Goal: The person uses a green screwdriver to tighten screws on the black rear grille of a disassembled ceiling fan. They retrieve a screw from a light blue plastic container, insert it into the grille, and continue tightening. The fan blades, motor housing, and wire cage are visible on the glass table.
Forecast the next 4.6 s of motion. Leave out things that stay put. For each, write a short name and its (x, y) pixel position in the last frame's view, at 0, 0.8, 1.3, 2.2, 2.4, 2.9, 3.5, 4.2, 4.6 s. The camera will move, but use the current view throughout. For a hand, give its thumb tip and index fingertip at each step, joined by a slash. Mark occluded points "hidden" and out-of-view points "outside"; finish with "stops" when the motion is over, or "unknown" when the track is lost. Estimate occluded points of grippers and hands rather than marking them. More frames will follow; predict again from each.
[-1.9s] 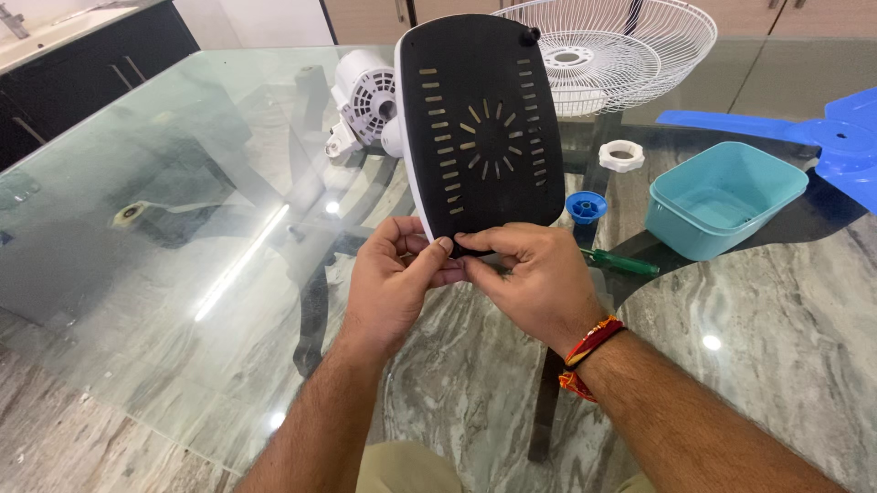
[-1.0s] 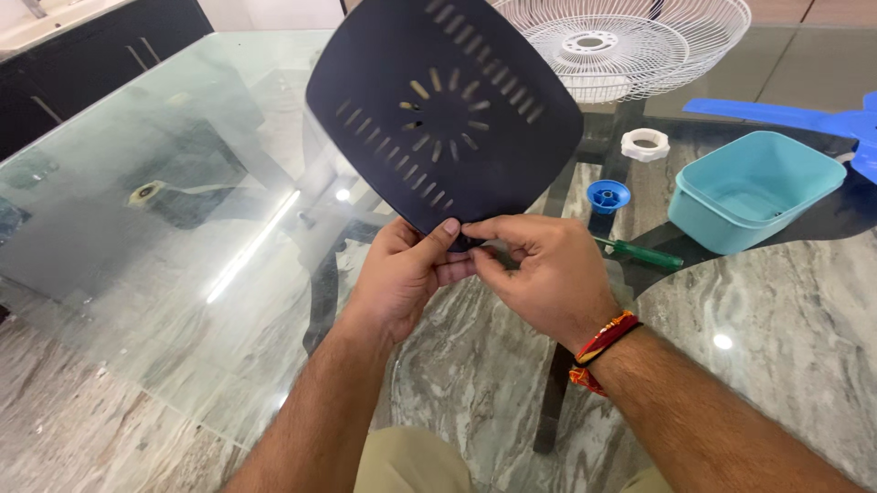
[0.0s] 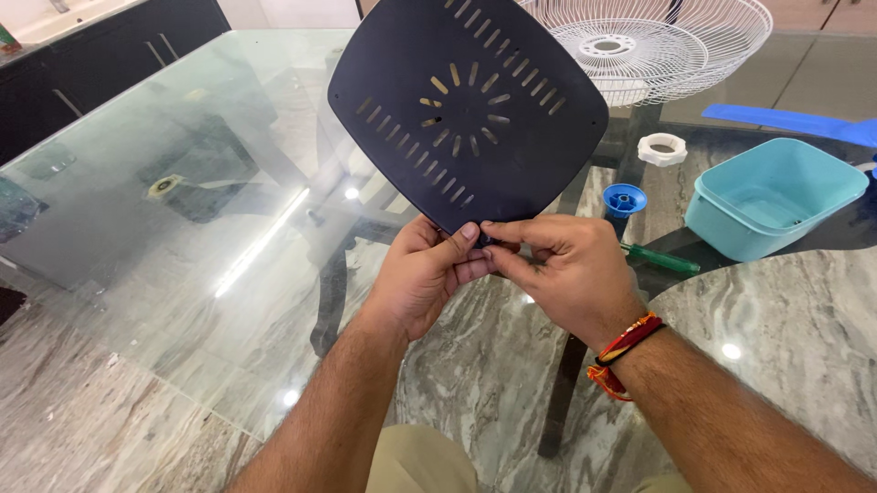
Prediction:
small metal screw: hidden hidden hidden (541, 234) (537, 230) (513, 225) hidden hidden (482, 236)
right hand: (494, 254)/(488, 226) (493, 253)/(487, 224) (492, 256)/(488, 221) (548, 236)/(537, 212) (545, 233)/(546, 201) (537, 226)/(523, 218) (542, 229)/(535, 211) (502, 242)/(496, 232) (499, 239)/(490, 229)

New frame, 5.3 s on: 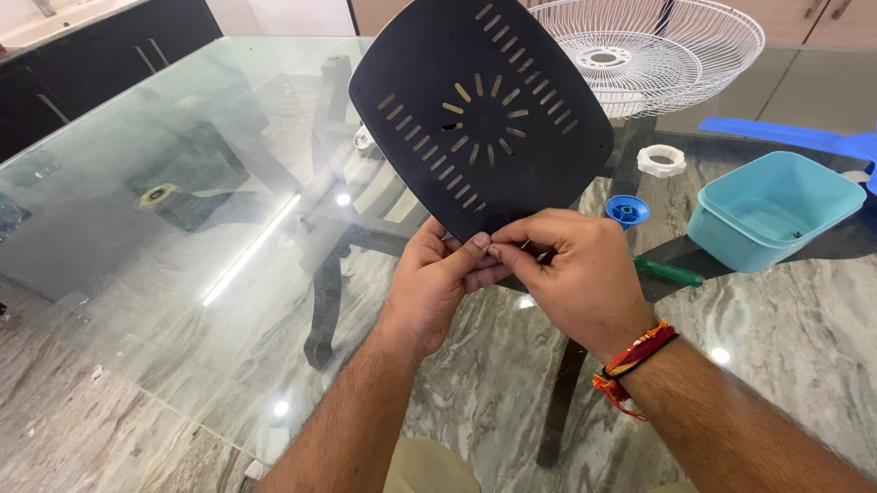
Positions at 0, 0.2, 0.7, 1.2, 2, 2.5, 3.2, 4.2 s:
green screwdriver: (655, 268) (655, 268) (655, 268) (655, 268) (613, 256) (576, 235) (527, 241) (526, 245)
left hand: (484, 232)/(489, 214) (483, 233)/(488, 215) (480, 229)/(487, 217) (476, 231)/(481, 220) (466, 225)/(475, 211) stops
right hand: (500, 252)/(498, 242) (500, 250)/(496, 242) (501, 255)/(494, 242) (499, 259)/(495, 243) (629, 267)/(616, 256) (555, 238)/(548, 215) (509, 255)/(504, 229) (506, 259)/(503, 233)

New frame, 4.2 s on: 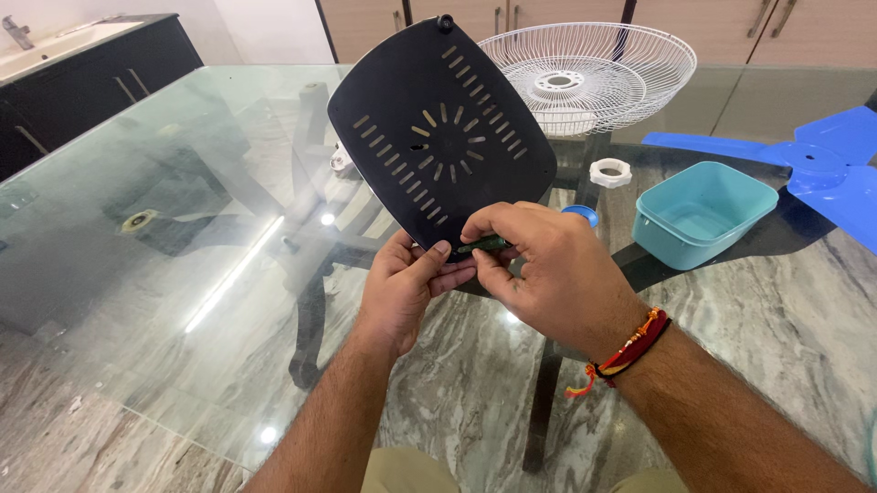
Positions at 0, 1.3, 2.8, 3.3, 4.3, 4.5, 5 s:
fan body with black vented base: (445, 141) (477, 154) (465, 153) stops
green screwdriver: (488, 244) (501, 252) (495, 268) (498, 267) (517, 262) (507, 266) (519, 266)
right hand: (475, 259)/(471, 236) (485, 259)/(503, 257) (486, 274)/(503, 262) (488, 277)/(504, 271) (495, 254)/(513, 268) (491, 265)/(511, 255) (495, 254)/(508, 260)

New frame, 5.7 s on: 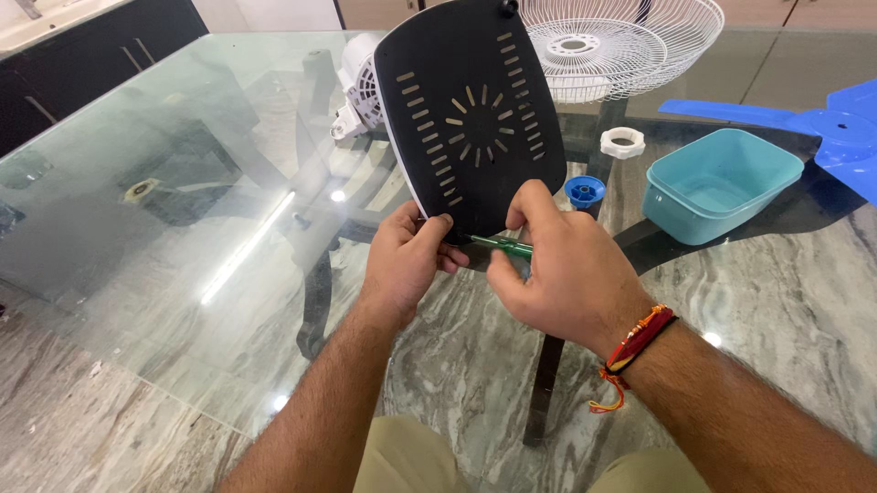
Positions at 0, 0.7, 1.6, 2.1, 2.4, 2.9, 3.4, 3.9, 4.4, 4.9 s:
left hand: (445, 216)/(453, 215) (445, 216)/(453, 213) (445, 217)/(453, 213) (445, 217)/(455, 212) (446, 218)/(454, 213) (437, 208)/(451, 224) (436, 208)/(435, 204) (435, 208)/(436, 207) (434, 209)/(436, 208) (436, 210)/(436, 214)
right hand: (502, 253)/(520, 234) (496, 256)/(514, 249) (498, 255)/(517, 249) (498, 254)/(510, 244) (495, 250)/(510, 247) (493, 237)/(507, 233) (486, 260)/(495, 249) (495, 264)/(503, 255) (493, 267)/(497, 256) (484, 236)/(505, 248)

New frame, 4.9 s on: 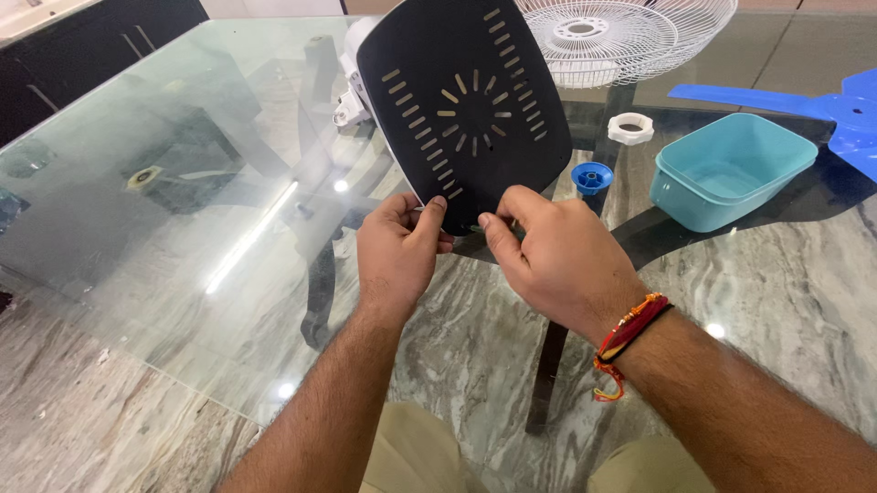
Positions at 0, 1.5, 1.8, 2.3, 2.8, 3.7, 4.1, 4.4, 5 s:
green screwdriver: (510, 230) (510, 239) (520, 232) (527, 234) (525, 236) (491, 230) (490, 230) (495, 233) (530, 217)
left hand: (440, 199)/(440, 203) (442, 201)/(441, 209) (444, 202)/(441, 210) (446, 203)/(443, 210) (448, 201)/(445, 211) (452, 206)/(453, 208) (452, 206)/(453, 205) (454, 210)/(453, 207) (466, 225)/(450, 199)
right hand: (489, 225)/(510, 238) (494, 243)/(512, 233) (500, 231)/(527, 246) (504, 224)/(529, 241) (503, 232)/(531, 250) (481, 247)/(479, 228) (480, 248)/(482, 228) (480, 247)/(484, 228) (512, 240)/(517, 212)

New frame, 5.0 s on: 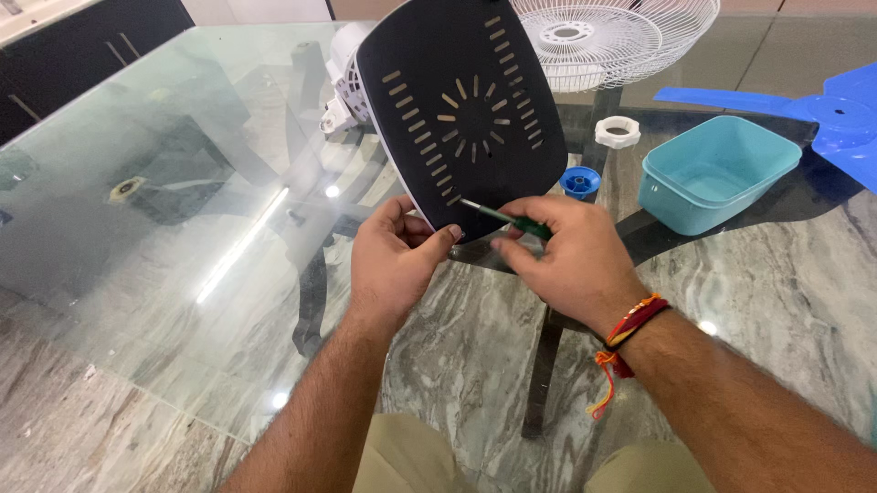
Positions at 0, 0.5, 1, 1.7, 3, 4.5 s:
fan body with black vented base: (467, 116) (464, 116) (466, 112) (470, 118) (426, 131) (412, 127)
green screwdriver: (518, 222) (533, 227) (494, 212) (483, 237) (564, 205) (554, 197)
left hand: (454, 231)/(438, 205) (450, 230)/(438, 207) (439, 217)/(439, 206) (443, 220)/(445, 215) (364, 204)/(380, 201) (396, 179)/(349, 167)
right hand: (500, 246)/(505, 217) (516, 235)/(519, 220) (471, 245)/(481, 212) (468, 248)/(468, 230) (541, 215)/(546, 194) (528, 203)/(531, 185)

